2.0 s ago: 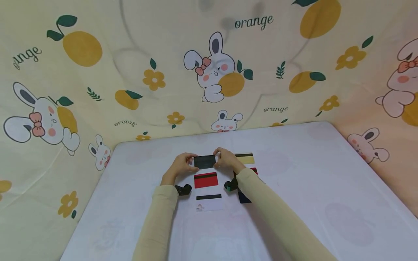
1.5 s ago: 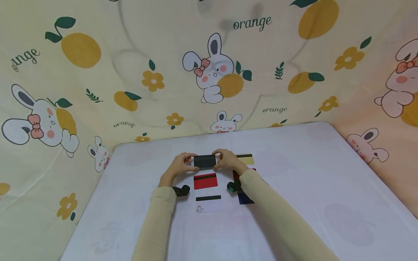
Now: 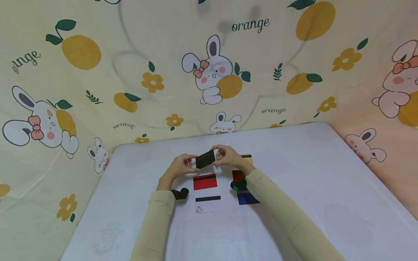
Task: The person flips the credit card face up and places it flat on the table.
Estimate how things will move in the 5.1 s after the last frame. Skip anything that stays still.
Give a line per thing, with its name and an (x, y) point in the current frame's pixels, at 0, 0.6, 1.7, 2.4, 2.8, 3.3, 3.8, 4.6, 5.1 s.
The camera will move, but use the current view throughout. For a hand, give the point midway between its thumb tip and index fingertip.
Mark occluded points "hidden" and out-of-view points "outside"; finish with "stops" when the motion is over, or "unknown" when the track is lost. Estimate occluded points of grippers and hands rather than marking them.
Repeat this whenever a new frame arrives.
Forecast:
left hand: (203, 164) (205, 160) (211, 159) (207, 155) (205, 154) (204, 151) stops
right hand: (216, 157) (214, 158) (212, 158) (212, 157) (211, 158) (209, 158) (207, 159) stops

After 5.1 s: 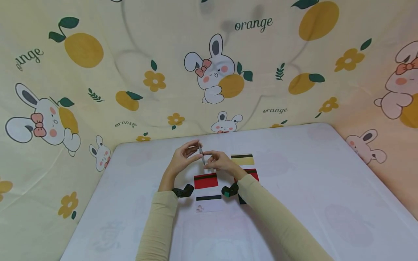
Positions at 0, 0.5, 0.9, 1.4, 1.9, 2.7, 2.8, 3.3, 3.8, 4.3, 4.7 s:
left hand: (204, 148) (203, 149) (202, 150) (199, 151) (198, 152) (198, 154) (197, 154) (197, 157) (199, 159) stops
right hand: (207, 160) (208, 160) (211, 159) (214, 158) (215, 157) (216, 157) (216, 157) (217, 158) stops

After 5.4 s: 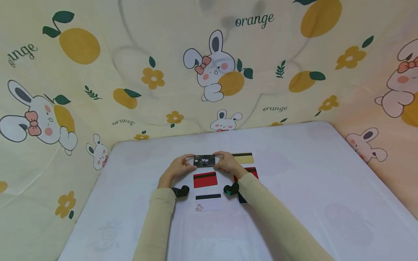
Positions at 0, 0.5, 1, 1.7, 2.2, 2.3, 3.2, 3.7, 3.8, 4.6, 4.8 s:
left hand: (199, 162) (200, 162) (199, 162) (199, 162) (200, 165) (201, 168) (202, 181) stops
right hand: (217, 161) (217, 160) (217, 160) (216, 160) (215, 162) (215, 164) (217, 177) stops

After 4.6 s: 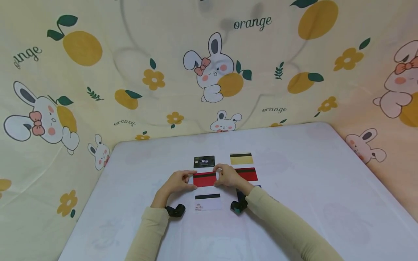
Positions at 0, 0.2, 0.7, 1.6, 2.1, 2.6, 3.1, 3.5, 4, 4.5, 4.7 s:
left hand: (201, 180) (201, 180) (201, 180) (200, 178) (201, 178) (201, 179) (202, 180) (203, 180) (203, 178) (207, 174) (209, 174)

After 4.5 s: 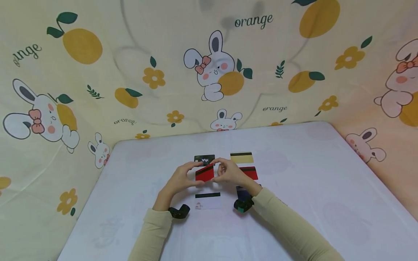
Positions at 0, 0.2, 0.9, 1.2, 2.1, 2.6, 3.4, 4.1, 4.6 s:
right hand: (215, 172) (215, 173) (214, 173) (214, 173) (214, 171) (213, 174) (211, 177) (208, 178) (208, 179)

